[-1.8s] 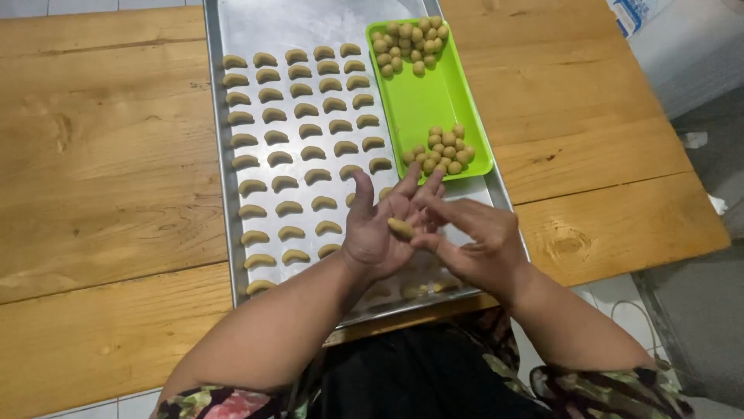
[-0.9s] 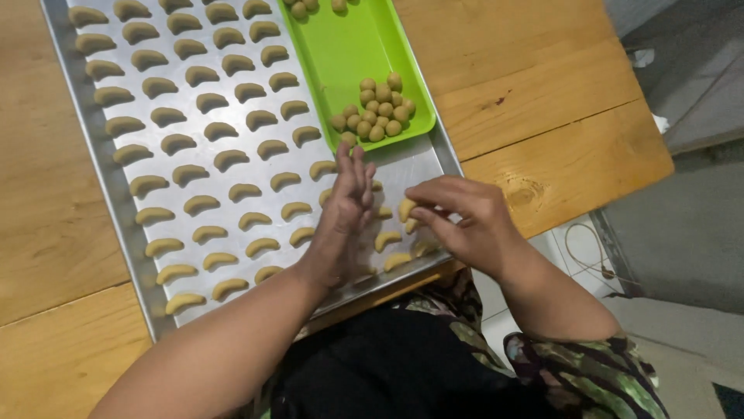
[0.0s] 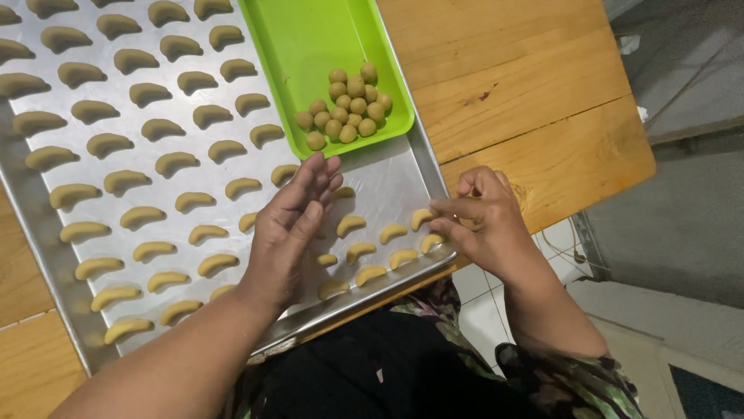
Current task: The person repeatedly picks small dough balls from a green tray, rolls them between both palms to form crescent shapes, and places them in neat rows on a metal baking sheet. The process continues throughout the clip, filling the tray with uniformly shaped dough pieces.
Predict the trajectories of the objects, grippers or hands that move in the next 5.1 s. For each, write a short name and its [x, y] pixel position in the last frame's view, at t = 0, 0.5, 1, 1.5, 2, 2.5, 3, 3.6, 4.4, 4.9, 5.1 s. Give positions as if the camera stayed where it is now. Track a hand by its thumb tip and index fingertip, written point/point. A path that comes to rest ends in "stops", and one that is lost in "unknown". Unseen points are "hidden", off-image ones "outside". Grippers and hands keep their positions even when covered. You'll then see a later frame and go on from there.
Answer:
left hand: [318, 207]/[319, 155] [309, 196]/[312, 149] [306, 192]/[308, 147] [260, 160]/[265, 124] [214, 142]/[284, 121] [184, 138]/[289, 121] [162, 189]/[250, 98] [154, 206]/[285, 130] [273, 312]/[232, 175] [220, 287]/[229, 138] [203, 275]/[235, 127]
right hand: [433, 225]/[435, 208] [430, 241]/[435, 234] [433, 226]/[435, 216] [356, 96]/[355, 77] [257, 223]/[250, 196] [257, 186]/[243, 169] [236, 257]/[235, 98] [259, 220]/[316, 56] [251, 295]/[267, 118] [261, 311]/[254, 150] [236, 169]/[285, 98]

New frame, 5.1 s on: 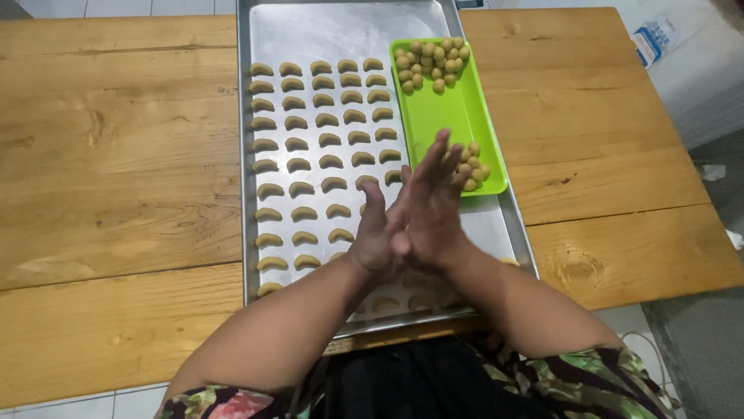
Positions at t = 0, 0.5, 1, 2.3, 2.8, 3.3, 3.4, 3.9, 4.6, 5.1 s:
left hand: [381, 229]/[413, 154] [362, 208]/[418, 151] [353, 185]/[428, 151] [446, 220]/[436, 182] [416, 195]/[424, 179] [419, 195]/[420, 177] [419, 193]/[420, 177] [410, 186]/[410, 170] [397, 173]/[397, 159] [363, 171]/[425, 189]
right hand: [385, 189]/[437, 146] [386, 286]/[409, 174] [391, 229]/[444, 134] [438, 253]/[434, 253] [478, 253]/[479, 239] [473, 251]/[469, 239] [473, 251]/[468, 239] [479, 201]/[477, 188] [431, 170]/[440, 154] [389, 231]/[391, 151]

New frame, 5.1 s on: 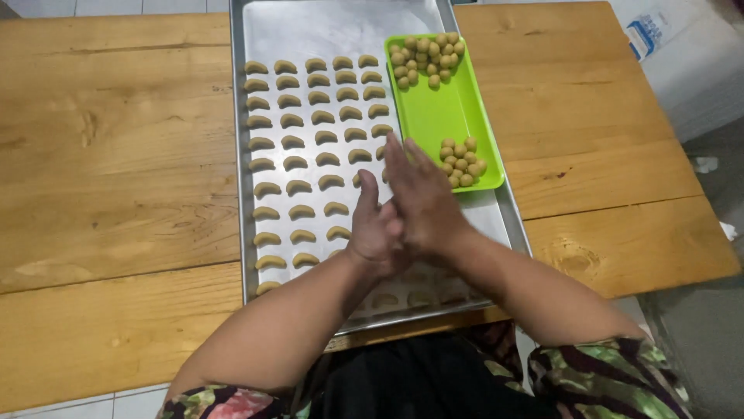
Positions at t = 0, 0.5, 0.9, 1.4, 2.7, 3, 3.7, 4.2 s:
left hand: [359, 170]/[421, 186] [339, 210]/[419, 161] [367, 263]/[403, 152] [330, 242]/[381, 144] [285, 244]/[345, 196] [287, 234]/[348, 195] [340, 171]/[419, 146] [361, 176]/[411, 163]
right hand: [386, 230]/[386, 149] [378, 278]/[406, 165] [377, 210]/[424, 142] [385, 256]/[417, 145] [376, 199]/[436, 131] [392, 241]/[423, 140] [381, 253]/[411, 146] [397, 240]/[401, 223]

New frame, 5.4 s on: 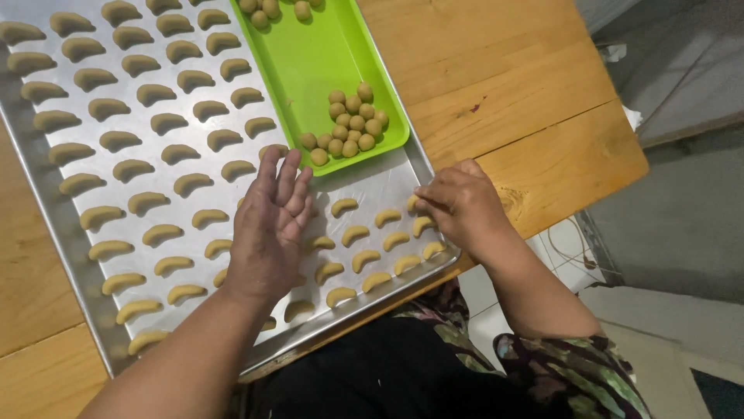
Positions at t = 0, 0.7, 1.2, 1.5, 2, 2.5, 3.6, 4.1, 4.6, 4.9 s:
small dough piece: [415, 203] [412, 204] [407, 212] [402, 218] [391, 234] stops
left hand: [255, 196]/[270, 152] [241, 186]/[260, 148] [217, 169]/[234, 134] [218, 168]/[229, 134] [158, 182]/[256, 162] [77, 222]/[241, 136] [242, 343]/[236, 171] [204, 306]/[252, 144] [161, 256]/[256, 130] [150, 230]/[263, 131]
right hand: [415, 203]/[416, 195] [415, 205]/[410, 188] [313, 142]/[295, 116] [288, 129]/[289, 112] [217, 248]/[189, 159] [256, 310]/[234, 169] [241, 224]/[285, 98] [264, 337]/[236, 183] [271, 278]/[263, 137] [271, 322]/[246, 179]

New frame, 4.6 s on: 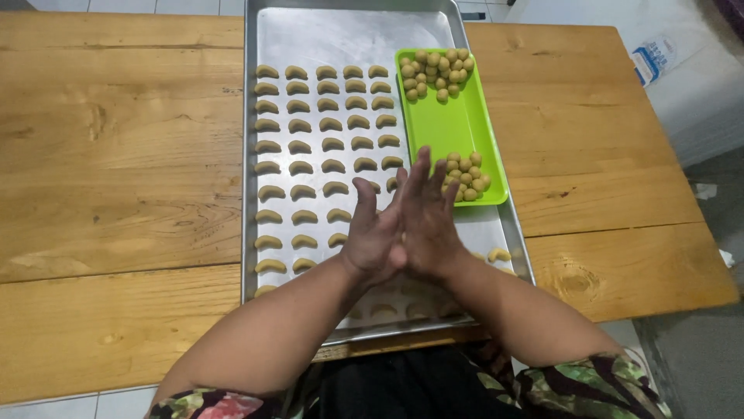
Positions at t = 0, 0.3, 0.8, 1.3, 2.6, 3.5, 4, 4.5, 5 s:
small dough piece: hidden hidden hidden hidden [400, 231] [485, 216] [470, 225] [465, 233] [465, 233]
left hand: [354, 212]/[420, 157] [354, 194]/[422, 160] [373, 289]/[400, 170] [348, 243]/[399, 152] [338, 179]/[413, 174] [402, 193]/[408, 169] [389, 176]/[394, 164] [392, 175]/[400, 164] [385, 168]/[391, 159]
right hand: [396, 263]/[421, 164] [384, 298]/[402, 187] [394, 231]/[440, 143] [385, 282]/[415, 171] [403, 246]/[415, 208] [468, 235]/[470, 219] [465, 242]/[465, 229] [465, 170]/[464, 156] [420, 159]/[428, 149]

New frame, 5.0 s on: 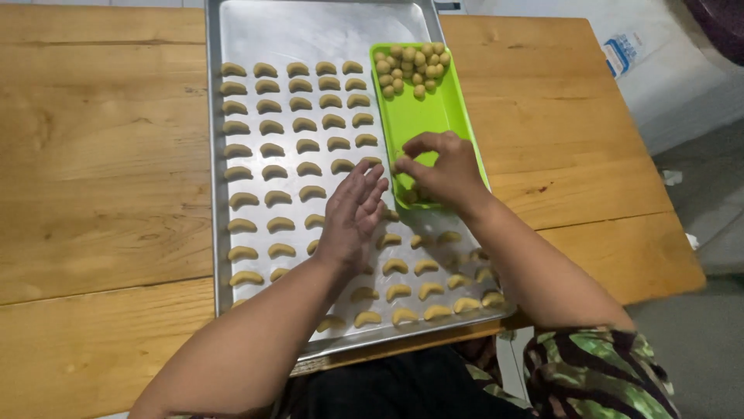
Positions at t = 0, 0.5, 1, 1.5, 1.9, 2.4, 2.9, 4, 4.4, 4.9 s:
small dough piece: [403, 158] [351, 189] [326, 189] [336, 199] hidden hidden hidden hidden hidden hidden
left hand: [361, 174]/[368, 163] [335, 157]/[369, 154] [324, 154]/[334, 128] [311, 151]/[349, 134] [322, 172]/[375, 152] [339, 294]/[354, 170] [325, 229]/[383, 161] [320, 273]/[362, 161] [302, 213]/[388, 141] [312, 173]/[388, 141]
right hand: [398, 162]/[405, 151] [352, 191]/[356, 180] [372, 198]/[386, 196] [413, 165]/[419, 158] [329, 292]/[327, 171] [362, 234]/[390, 136] [344, 273]/[370, 162] [342, 271]/[370, 165] [351, 290]/[370, 175] [364, 208]/[410, 128]

